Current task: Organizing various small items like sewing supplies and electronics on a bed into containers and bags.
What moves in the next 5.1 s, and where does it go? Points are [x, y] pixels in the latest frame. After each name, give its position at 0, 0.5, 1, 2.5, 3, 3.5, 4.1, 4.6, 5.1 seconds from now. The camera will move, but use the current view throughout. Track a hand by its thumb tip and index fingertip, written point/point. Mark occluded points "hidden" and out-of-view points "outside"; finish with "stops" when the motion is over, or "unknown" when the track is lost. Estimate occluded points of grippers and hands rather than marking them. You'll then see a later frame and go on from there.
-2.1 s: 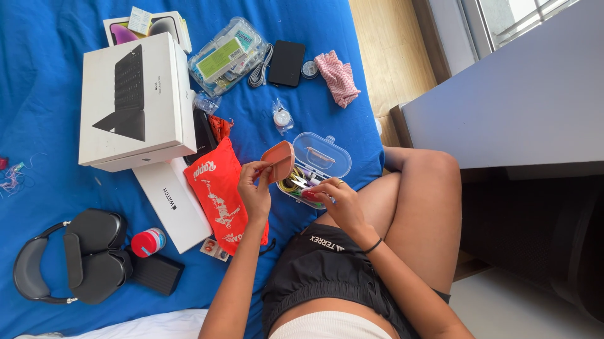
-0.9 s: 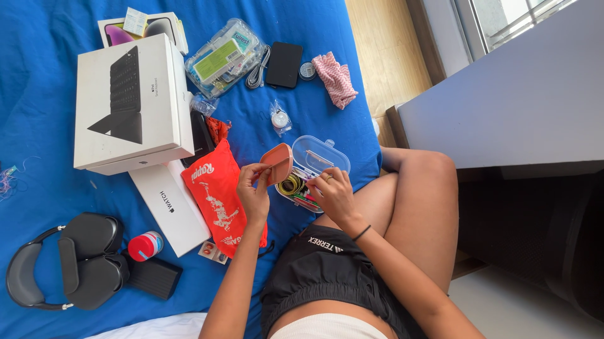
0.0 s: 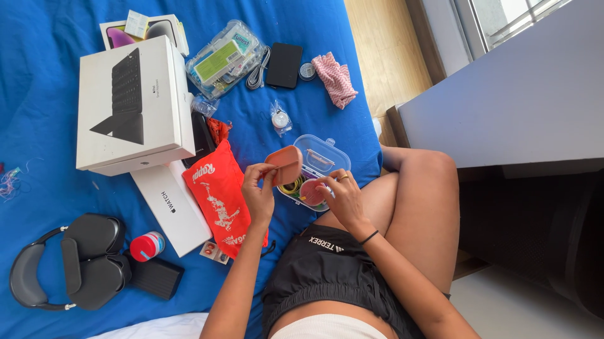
pink divided tray: [284, 165] [308, 186] [307, 187] [334, 163] [323, 174] [308, 186] [307, 188] [306, 186] [302, 184]
white round item in clear wrapper: [280, 120] [280, 120] [280, 120] [298, 187] [245, 149] [267, 161] stops
left hand: [274, 169]/[273, 167] [295, 188]/[301, 181] [288, 185]/[294, 179] [301, 197]/[295, 178] [251, 158]/[256, 159] [282, 176]/[280, 167] [317, 197]/[295, 168] [314, 197]/[290, 169] [312, 191]/[285, 162]
right hand: [319, 187]/[320, 180] [318, 199]/[322, 185] [322, 199]/[321, 195] [348, 181]/[350, 179] [340, 189]/[343, 187] [325, 198]/[329, 197] [319, 203]/[317, 184] [314, 204]/[314, 180] [305, 211]/[311, 179]

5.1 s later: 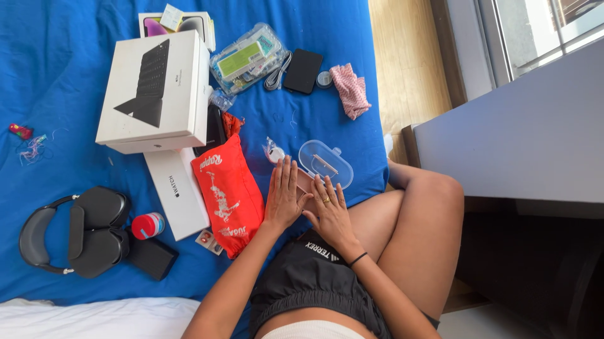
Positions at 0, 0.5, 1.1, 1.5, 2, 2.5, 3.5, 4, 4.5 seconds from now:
pink divided tray: [305, 185] [302, 187] [303, 195] [309, 190] [321, 178] [320, 173] [322, 193] [324, 190] [316, 187]
clear oval sewing box with lid: [315, 177] [315, 177] [307, 190] [308, 186] [317, 180] [316, 179] [322, 191] [327, 188] [316, 186]
left hand: [313, 193]/[292, 161] [312, 193]/[289, 162] [313, 217]/[271, 176] [315, 206]/[288, 163] [293, 181]/[317, 152] [302, 184]/[316, 155] [318, 210]/[292, 160] [327, 203]/[306, 172] [318, 206]/[293, 174]
right hand: [304, 211]/[314, 181] [301, 213]/[314, 181] [347, 182]/[340, 171] [311, 209]/[318, 189] [334, 185]/[332, 166] [315, 176]/[327, 159] [329, 210]/[345, 172] [307, 208]/[316, 171] [342, 179]/[354, 156]

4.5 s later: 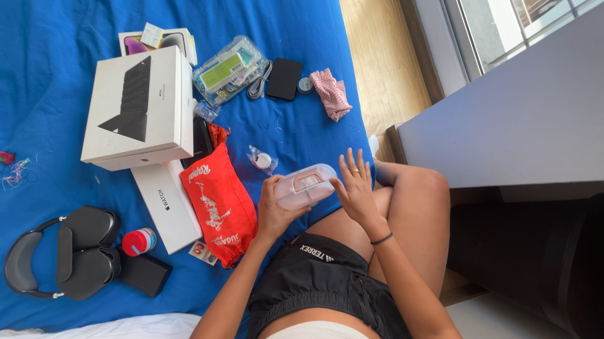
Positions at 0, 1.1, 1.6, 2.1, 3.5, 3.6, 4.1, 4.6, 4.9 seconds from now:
pink divided tray: [305, 187] [310, 197] [250, 229] [140, 291] [111, 308] stops
clear oval sewing box with lid: [305, 187] [309, 197] [250, 229] [139, 292] [112, 302] stops
red drawstring bag: [218, 204] [218, 204] [218, 204] [218, 204] [252, 201] [258, 198] [272, 194] [292, 189] [294, 186]
left hand: [311, 208]/[283, 179] [309, 228]/[271, 190] [261, 255]/[217, 240] [161, 288]/[123, 323] [232, 213]/[236, 215] [240, 213]/[248, 211] [297, 221]/[297, 185] [246, 172]/[253, 178] [253, 173]/[253, 176]
right hand: [332, 179]/[341, 156] [332, 183]/[322, 176] [268, 197]/[255, 186] [231, 218]/[221, 201] [301, 197]/[309, 182] [308, 203]/[315, 190] [299, 214]/[309, 180] [323, 192]/[322, 176] [325, 190]/[325, 169]

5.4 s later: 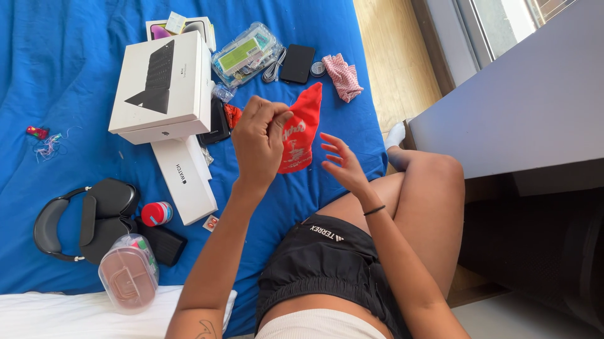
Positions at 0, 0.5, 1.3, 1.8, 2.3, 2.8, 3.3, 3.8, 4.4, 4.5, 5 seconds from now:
red drawstring bag: [299, 130] [317, 139] [244, 128] [202, 157] [213, 165] [255, 102] [294, 123] [291, 117] [294, 132] [290, 128] [300, 138]
bundle of cards and packets: hidden hidden [304, 148] [296, 153] [305, 156] [326, 150] stops
dark blue printed card: hidden hidden hidden hidden hidden hidden hidden [304, 170] [307, 183] [312, 182] [315, 202]
left hand: [289, 113]/[286, 112] [309, 131]/[309, 123] [232, 124]/[231, 118] [188, 158]/[194, 156] [194, 175]/[198, 166] [233, 131]/[230, 116] [283, 165]/[256, 121] [289, 167]/[281, 154] [271, 156]/[263, 145] [265, 154]/[255, 135] [271, 142]/[263, 134]
right hand: [322, 165]/[321, 136] [342, 116]/[328, 112] [303, 170]/[299, 127] [308, 174]/[302, 153] [313, 194]/[299, 147] [300, 134]/[296, 127] [331, 112]/[325, 106] [321, 114]/[315, 107] [318, 176]/[317, 166] [322, 174]/[319, 165] [330, 200]/[326, 187]

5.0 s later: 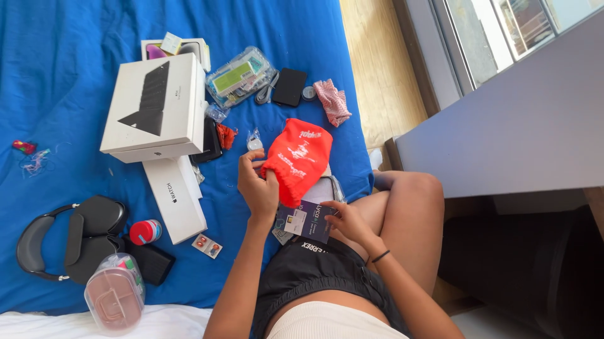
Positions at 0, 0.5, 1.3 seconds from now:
red drawstring bag: [298, 160] [314, 158] [293, 154]
dark blue printed card: [311, 220] [314, 221] [328, 227]
left hand: [270, 163]/[263, 155] [293, 168]/[299, 154] [299, 197]/[292, 196]
right hand: [326, 219]/[322, 205] [329, 179]/[345, 157] [336, 248]/[325, 210]

